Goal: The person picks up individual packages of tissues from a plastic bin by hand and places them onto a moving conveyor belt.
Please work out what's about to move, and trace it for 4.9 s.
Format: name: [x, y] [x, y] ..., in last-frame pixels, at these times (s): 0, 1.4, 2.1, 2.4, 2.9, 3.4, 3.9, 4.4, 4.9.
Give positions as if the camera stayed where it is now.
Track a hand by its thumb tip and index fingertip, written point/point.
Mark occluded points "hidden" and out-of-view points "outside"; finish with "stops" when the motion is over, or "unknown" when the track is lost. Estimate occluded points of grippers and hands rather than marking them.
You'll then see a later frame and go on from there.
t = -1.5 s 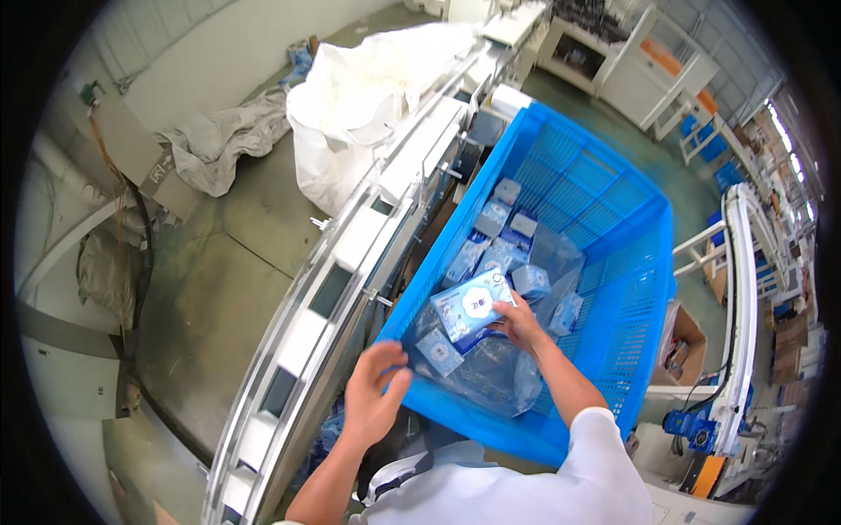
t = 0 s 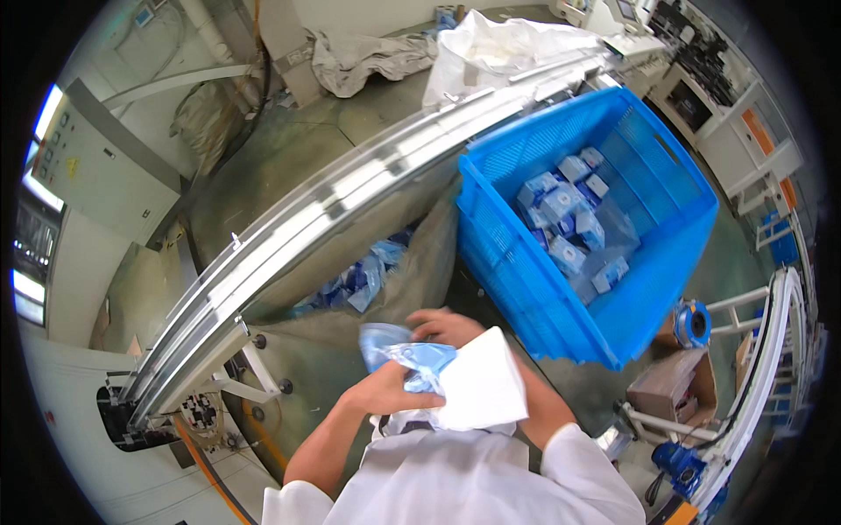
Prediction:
light blue pack of white tissues: [470, 378] [409, 335] [346, 287] [352, 298] [308, 238] [389, 169] hidden hidden hidden
light blue pack of white tissues: [501, 238] [501, 238] [501, 238] [501, 238] [501, 238] [501, 238] [496, 238] [538, 161] [369, 234]
blue plastic tissue wrapper: [501, 238] [501, 238] [501, 238] [501, 238] [501, 238] [501, 238] [496, 238] [538, 161] [369, 234]
left hand: [439, 401]/[445, 363] [328, 249]/[354, 252] [272, 249]/[287, 231] [261, 242]/[282, 218] [288, 244]/[296, 248] [297, 225]/[297, 222] [348, 278]/[343, 275] [520, 168]/[504, 150] [356, 242]/[358, 228]
right hand: [438, 344]/[420, 325] [352, 282]/[381, 214] [410, 241]/[414, 225] [372, 216]/[357, 224] [396, 226]/[387, 227] [536, 247]/[540, 248] [483, 265]/[507, 248] [554, 212]/[559, 166] [451, 241]/[450, 231]

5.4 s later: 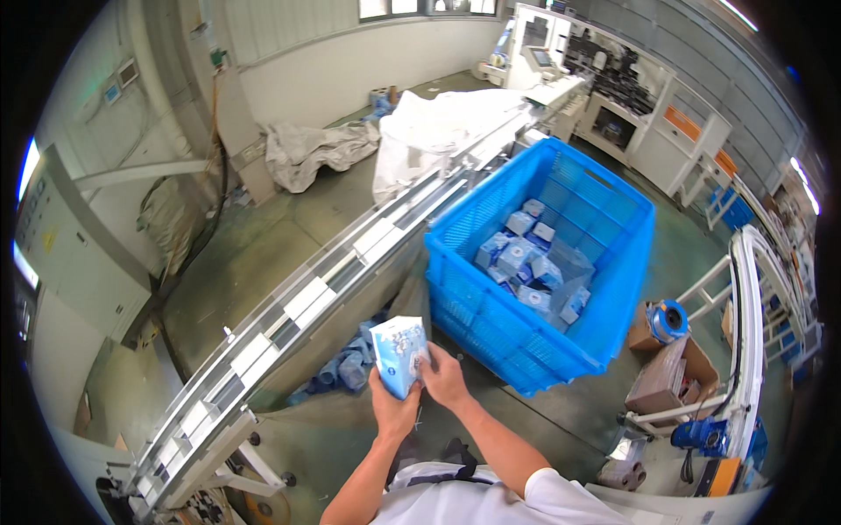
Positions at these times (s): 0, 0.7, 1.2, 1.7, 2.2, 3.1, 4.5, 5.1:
light blue pack of white tissues: [399, 354] [428, 401] [376, 334] [406, 414] [366, 342] [370, 313] [289, 324] [262, 314]
blue plastic tissue wrapper: [399, 354] [428, 401] [376, 334] [401, 369] [321, 318] [348, 380] hidden hidden
left hand: [417, 384]/[380, 365] [407, 413]/[375, 380] [387, 358]/[363, 340] [381, 400]/[412, 403] [354, 367]/[356, 348] [366, 380]/[366, 378] [276, 322]/[286, 314] [275, 356]/[267, 332]
right hand: [423, 357]/[422, 345] [443, 390]/[442, 390] [398, 341]/[410, 330] [404, 367]/[404, 366] [404, 369]/[419, 322] [409, 349]/[440, 308] [407, 318]/[406, 312] [348, 360]/[327, 301]

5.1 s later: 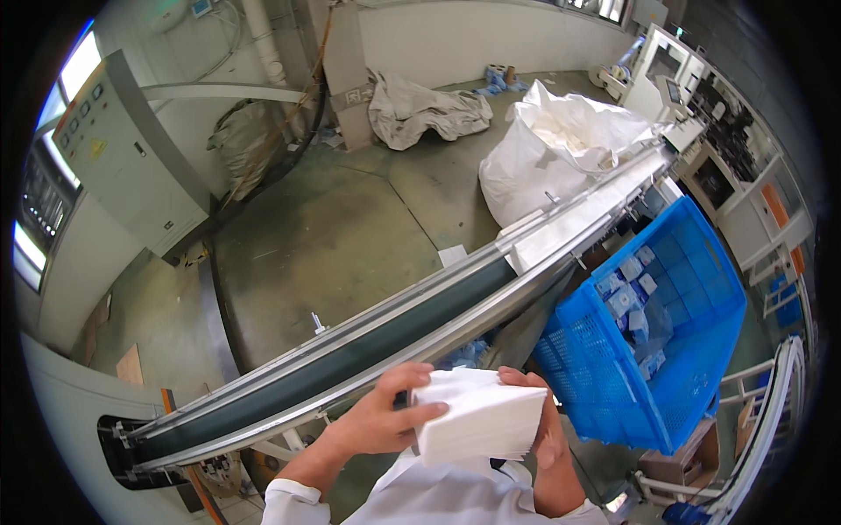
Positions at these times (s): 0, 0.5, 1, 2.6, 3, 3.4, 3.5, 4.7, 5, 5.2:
light blue pack of white tissues: [478, 417] [492, 428] [488, 412] [555, 470] [581, 466] [563, 478] [542, 502] [341, 509] [302, 435] [300, 428]
left hand: [430, 421]/[447, 412] [447, 435]/[476, 435] [436, 425]/[461, 424] [531, 479]/[518, 447] [519, 474]/[507, 448] [480, 463]/[478, 447] [469, 452]/[479, 437] [302, 491]/[316, 450] [286, 446]/[279, 410] [277, 437]/[274, 411]
right hand: [553, 464]/[518, 373] [531, 404]/[499, 379] [540, 413]/[538, 401] [603, 476]/[596, 431] [602, 477]/[619, 430] [586, 492]/[608, 435] [587, 514]/[605, 450] [425, 380]/[391, 374] [350, 433]/[341, 395] [318, 439]/[333, 391]

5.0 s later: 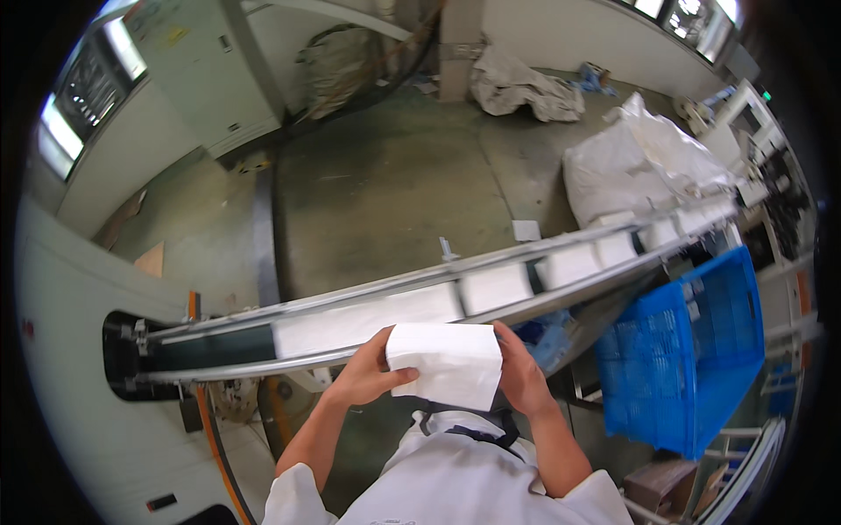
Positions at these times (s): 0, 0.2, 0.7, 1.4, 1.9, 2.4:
light blue pack of white tissues: [444, 364] [424, 357] [414, 313] hidden hidden hidden
light blue pack of white tissues: [678, 344] [678, 344] [678, 344] [678, 344] [678, 344] [693, 332]
left hand: [419, 375]/[412, 331] [395, 364]/[388, 333] [387, 324]/[390, 305] [463, 352]/[464, 339] [518, 404]/[512, 398] [554, 422]/[545, 415]
right hand: [529, 362]/[492, 324] [453, 371]/[470, 320] [450, 317]/[456, 288] [612, 386]/[608, 376] [691, 353]/[681, 358] [696, 344]/[690, 334]

